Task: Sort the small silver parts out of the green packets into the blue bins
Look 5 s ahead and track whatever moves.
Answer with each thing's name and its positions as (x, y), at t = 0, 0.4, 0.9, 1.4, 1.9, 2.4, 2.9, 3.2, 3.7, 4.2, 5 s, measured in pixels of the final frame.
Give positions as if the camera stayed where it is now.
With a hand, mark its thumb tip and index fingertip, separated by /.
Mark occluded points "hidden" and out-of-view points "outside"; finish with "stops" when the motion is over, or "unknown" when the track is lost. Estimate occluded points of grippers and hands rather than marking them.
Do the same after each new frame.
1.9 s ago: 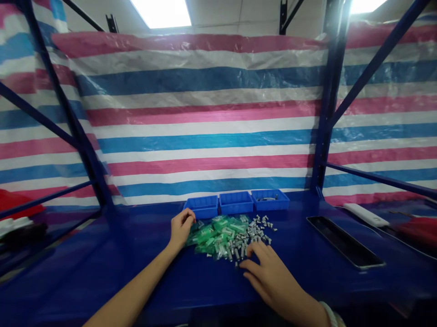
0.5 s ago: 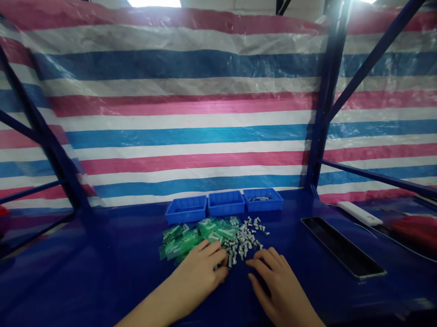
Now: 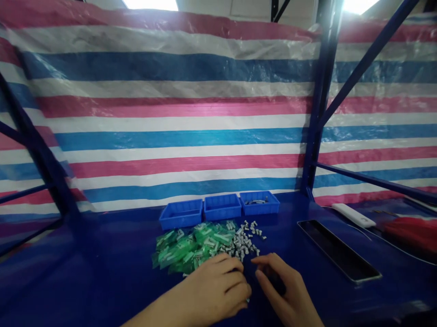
silver bolt: hidden (246, 265) (244, 251) (253, 193) hidden hidden hidden hidden hidden hidden hidden
silver bolt: hidden hidden hidden hidden hidden hidden (235, 235) (232, 234) (231, 241) (253, 202) hidden
left hand: (249, 302)/(246, 297) (253, 271)/(249, 268) (242, 245)/(239, 247) (254, 195)/(253, 194) (231, 218)/(238, 217) (221, 237)/(229, 241) (227, 236)/(229, 234) (229, 236)/(229, 237) (219, 241)/(231, 251) (212, 244)/(228, 260) (216, 246)/(228, 255)
right hand: (257, 271)/(253, 266) (251, 256)/(249, 272) (243, 257)/(244, 252) (270, 189)/(266, 185) (250, 237)/(246, 239) (245, 250)/(244, 252) (237, 239)/(237, 235) (233, 235)/(232, 229) (232, 239)/(233, 237) (255, 206)/(255, 206) (252, 240)/(251, 241)

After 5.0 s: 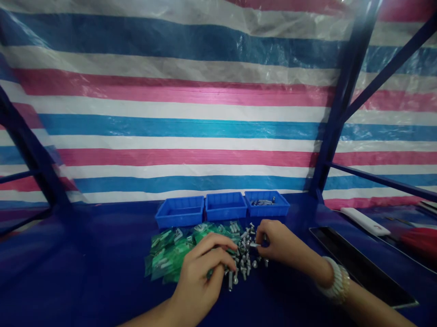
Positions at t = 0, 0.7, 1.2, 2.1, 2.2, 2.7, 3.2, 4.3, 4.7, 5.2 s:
silver bolt: (253, 245) (236, 243) (258, 195) hidden hidden hidden hidden hidden hidden hidden
silver bolt: hidden hidden hidden hidden hidden (246, 237) (236, 250) hidden hidden hidden
left hand: (221, 256)/(236, 269) (233, 249)/(230, 249) (224, 247)/(228, 234) (225, 251)/(233, 242) (225, 251)/(233, 243) (228, 249)/(232, 242) (235, 241)/(232, 249) (226, 251)/(229, 245) (227, 249)/(231, 245) (225, 243)/(226, 241)
right hand: (259, 246)/(258, 247) (244, 233)/(243, 241) (258, 197)/(260, 198) (248, 253)/(244, 244) (248, 251)/(245, 244) (253, 237)/(246, 237) (244, 252)/(243, 245) (251, 225)/(248, 227) (246, 233)/(244, 230) (244, 236)/(245, 234)

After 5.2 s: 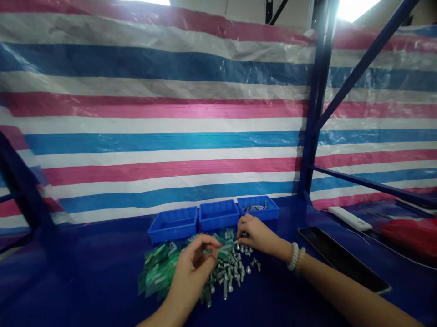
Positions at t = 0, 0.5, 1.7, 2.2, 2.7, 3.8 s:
silver bolt: hidden hidden hidden hidden (232, 253) (253, 209)
left hand: (219, 252)/(220, 250) (227, 248)/(227, 257) (213, 251)/(220, 254) (213, 248)/(218, 251) (223, 244)/(224, 248) (210, 249)/(216, 247)
right hand: (238, 244)/(239, 243) (228, 262)/(228, 258) (237, 256)/(235, 258) (229, 309)/(221, 297) (234, 260)/(230, 253) (249, 218)/(247, 213)

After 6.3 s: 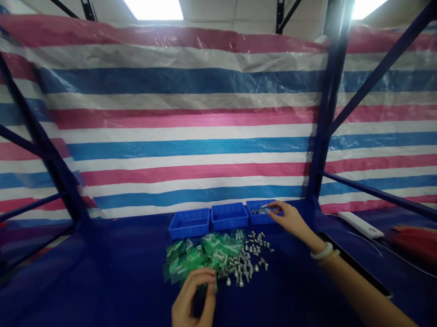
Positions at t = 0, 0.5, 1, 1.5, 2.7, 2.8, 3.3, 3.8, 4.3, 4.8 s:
silver bolt: hidden hidden hidden hidden hidden hidden hidden (226, 293) (233, 290) (235, 292)
left hand: (214, 284)/(215, 285) (199, 278)/(197, 275) (197, 289)/(200, 281) (205, 295)/(205, 285) (206, 290)/(209, 265) (204, 304)/(206, 266) (189, 275)/(194, 267) (196, 299)/(202, 279) (183, 297)/(180, 302) (184, 295)/(183, 304)
right hand: (269, 213)/(266, 210) (230, 284)/(223, 285) (220, 304)/(212, 296) (235, 298)/(230, 299) (255, 232)/(251, 228) (242, 264)/(236, 266) (207, 294)/(204, 295) (234, 303)/(223, 311) (241, 293)/(229, 287) (239, 296)/(234, 291)

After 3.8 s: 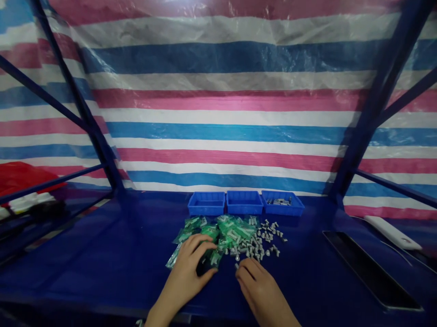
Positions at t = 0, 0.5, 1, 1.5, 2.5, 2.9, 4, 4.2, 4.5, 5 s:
silver bolt: (237, 266) (244, 265) (246, 267) (246, 269) (289, 258) (262, 275) hidden hidden hidden hidden
left hand: (210, 266)/(216, 251) (199, 262)/(196, 265) (200, 260)/(198, 267) (200, 257)/(202, 255) (269, 254)/(269, 240) (257, 267)/(258, 274) unknown
right hand: (244, 276)/(234, 280) (251, 269)/(240, 262) (249, 271)/(245, 266) (250, 272)/(245, 268) (294, 264)/(295, 253) (271, 274)/(269, 258) (276, 211)/(271, 210) (261, 235)/(257, 240) (258, 240)/(255, 243) (258, 240)/(257, 244)

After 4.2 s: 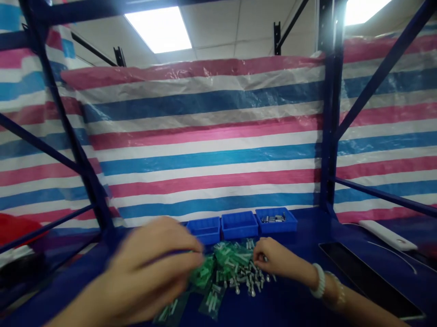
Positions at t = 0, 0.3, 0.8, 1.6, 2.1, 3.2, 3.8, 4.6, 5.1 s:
silver bolt: hidden hidden hidden (245, 270) (247, 257) hidden hidden hidden hidden
green packet of parts: hidden hidden hidden (227, 248) hidden (223, 246) (225, 243) (220, 242) (220, 242)
green packet of parts: (249, 244) (249, 244) (249, 244) (249, 244) (249, 244) (248, 235) (259, 245) hidden hidden
left hand: (166, 257)/(179, 254) (238, 268)/(249, 267) (231, 263)/(240, 263) (244, 264)/(241, 273) (234, 263)/(239, 262) (220, 242)/(225, 239) (224, 247)/(232, 246) (231, 257)/(239, 258) (234, 260)/(241, 258)
right hand: (259, 260)/(256, 267) (258, 266)/(255, 271) (259, 267)/(258, 272) (245, 274)/(244, 267) (248, 256)/(249, 257) (252, 237)/(246, 237) (254, 244)/(252, 246) (251, 261)/(246, 255) (252, 252)/(248, 251)

